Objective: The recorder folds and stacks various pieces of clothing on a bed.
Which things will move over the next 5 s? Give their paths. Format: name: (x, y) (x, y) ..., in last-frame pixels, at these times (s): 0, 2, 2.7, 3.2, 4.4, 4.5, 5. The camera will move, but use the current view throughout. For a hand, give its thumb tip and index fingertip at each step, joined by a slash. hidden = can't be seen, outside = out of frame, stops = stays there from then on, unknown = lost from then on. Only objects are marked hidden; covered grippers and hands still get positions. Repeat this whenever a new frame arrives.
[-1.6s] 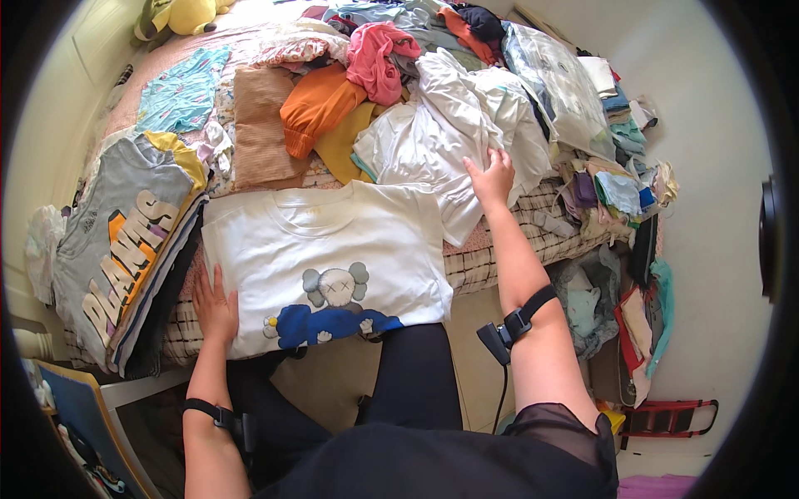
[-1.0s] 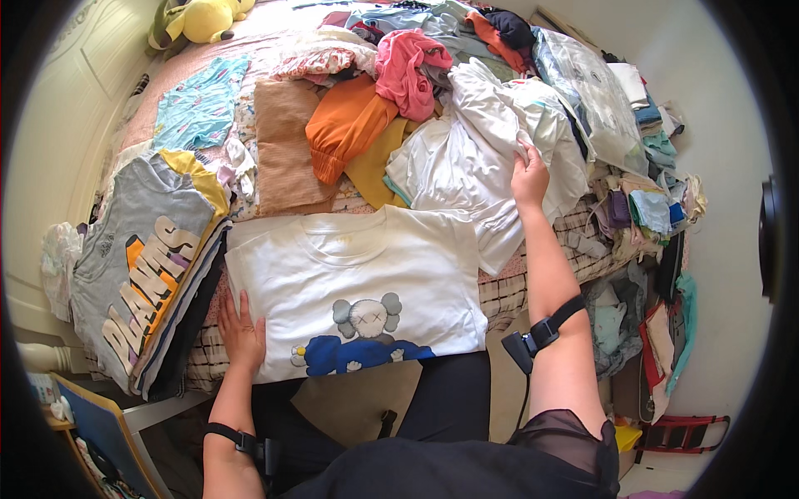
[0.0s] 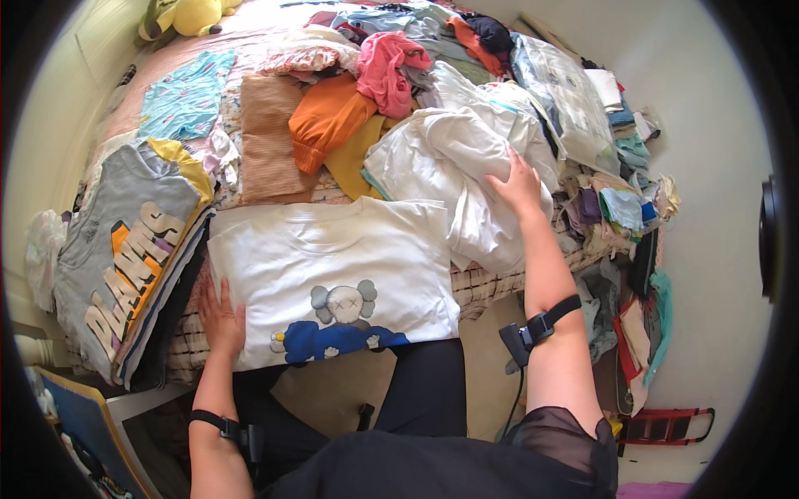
cream T-shirt with dog-in-glasses print: hidden (501, 380) (397, 306) (309, 258) (376, 396) (394, 388) (391, 396)
white trousers: (472, 181) outside (406, 489) (340, 494) stops
left hand: (239, 309)/(223, 279) (435, 462)/(408, 410) (246, 319)/(258, 299) (248, 288)/(233, 279) (319, 440)/(330, 403) (304, 420)/(319, 392) (298, 437)/(299, 402)
right hand: (493, 173)/(514, 147) (503, 351)/(488, 325) (482, 257)/(469, 243) (412, 291)/(405, 290) (422, 363)/(395, 331) (454, 381)/(426, 340) (500, 349)/(472, 328)

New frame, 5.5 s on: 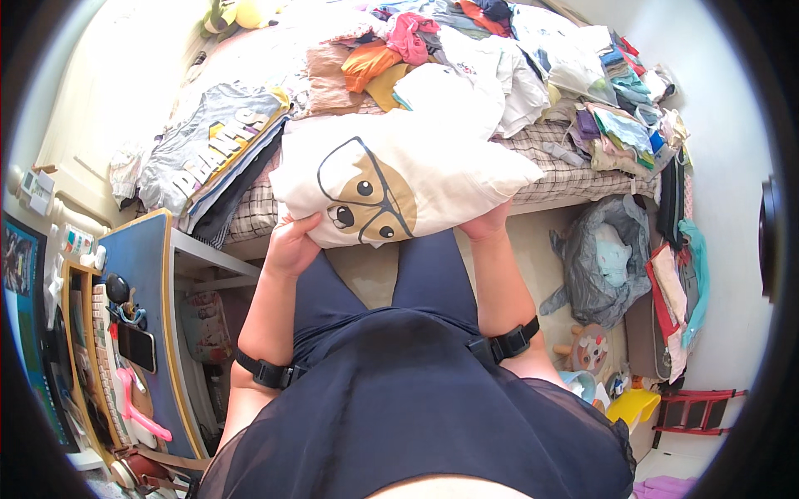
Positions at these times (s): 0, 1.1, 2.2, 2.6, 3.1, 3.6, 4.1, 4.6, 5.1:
cream T-shirt with dog-in-glasses print: (399, 181) (381, 171) (207, 127) (206, 132) (200, 139) stops
white trousers: (338, 147) (338, 147) (338, 147) (328, 138) (351, 140) (355, 132) (367, 154) (339, 190) (363, 222)
left hand: (315, 213)/(323, 185) (304, 201)/(311, 178) (164, 153)/(166, 149) (186, 169)/(166, 154) (216, 164)/(206, 140) (361, 222)/(357, 183) (341, 176)/(345, 164) (158, 128)/(159, 138) (154, 149)/(155, 157)
right hand: (511, 163)/(465, 140) (475, 154)/(440, 143) (424, 189)/(415, 186) (394, 203)/(411, 192) (386, 213)/(415, 189) (382, 210)/(378, 207) (386, 196)/(377, 177) (525, 198)/(509, 185) (522, 196)/(526, 199)

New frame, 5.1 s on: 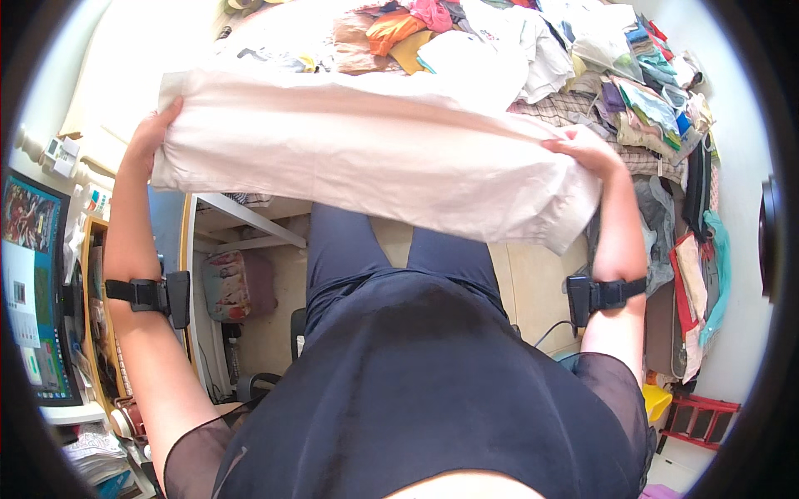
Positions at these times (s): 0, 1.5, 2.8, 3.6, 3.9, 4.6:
white trousers: (375, 147) (380, 238) (405, 212) (408, 208) (411, 216) (394, 230)
left hand: (181, 100)/(182, 110) (265, 257)/(270, 256) (281, 263)/(279, 257) stops
right hand: (543, 151)/(547, 156) (507, 254)/(503, 258) (531, 128)/(527, 117) (515, 126)/(511, 119) (528, 142)/(521, 135) (503, 216)/(489, 218)

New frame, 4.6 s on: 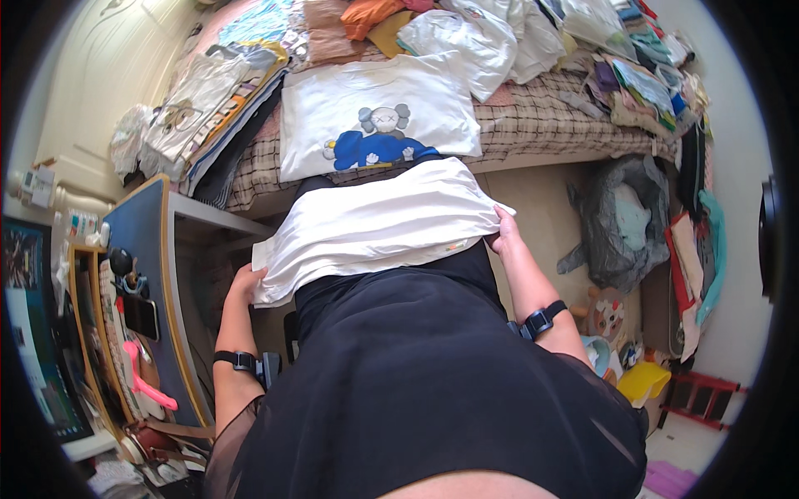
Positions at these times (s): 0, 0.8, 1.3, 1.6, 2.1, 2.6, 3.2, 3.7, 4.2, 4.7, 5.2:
white trousers: (381, 225) (376, 218) (374, 234) (376, 234) (365, 238) (381, 232) (391, 229) (382, 202) (328, 119) (324, 80) (349, 125)
left hand: (268, 269)/(266, 266) (227, 251)/(239, 246) (281, 281)/(282, 283) (284, 282)/(283, 288) (256, 285)/(258, 286) (293, 265)/(309, 275) (272, 263)/(278, 264) (221, 205)/(230, 199) (165, 151)/(176, 145) (174, 114)/(179, 111) (238, 158)/(231, 163)
right hand: (494, 202)/(479, 205) (557, 173)/(542, 165) (502, 239)/(495, 239) (503, 238)/(495, 237) (511, 247)/(507, 242) (495, 235)/(476, 243) (517, 223)/(507, 218) (572, 177)/(553, 169) (570, 69)/(549, 60) (515, 37)/(499, 29) (477, 111)/(485, 109)

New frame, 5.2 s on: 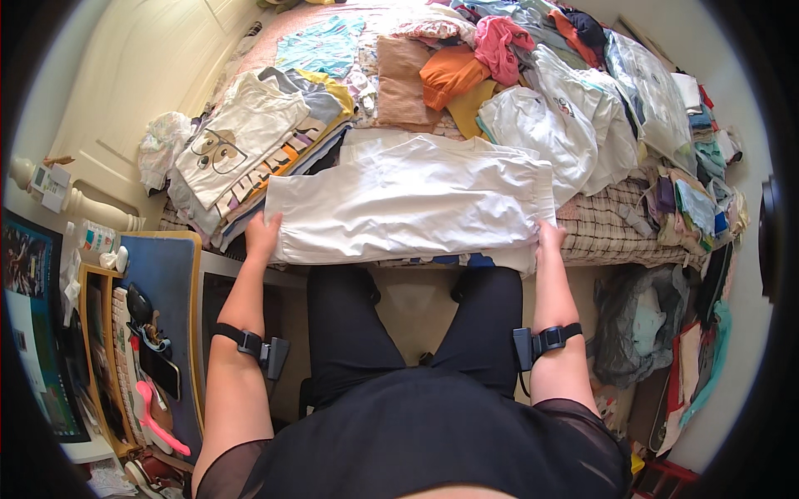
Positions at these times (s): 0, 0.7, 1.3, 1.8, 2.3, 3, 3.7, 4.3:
white trousers: (412, 210) (418, 206) (480, 200) (467, 203) (495, 200) (252, 101) (259, 138) (266, 132)
left hand: (283, 213)/(273, 213) (287, 180)/(291, 178) (500, 176)/(489, 168) (403, 205)/(388, 204) (480, 174)/(472, 160) (188, 134)/(180, 120) (209, 195)/(201, 179) (327, 196)/(324, 179)
right hand: (541, 218)/(549, 215) (391, 276)/(387, 255) (409, 296)/(400, 272) (438, 273)/(425, 272) (551, 222)/(529, 210) (355, 81)/(359, 72) (455, 169)/(458, 164) (555, 187)/(553, 190)

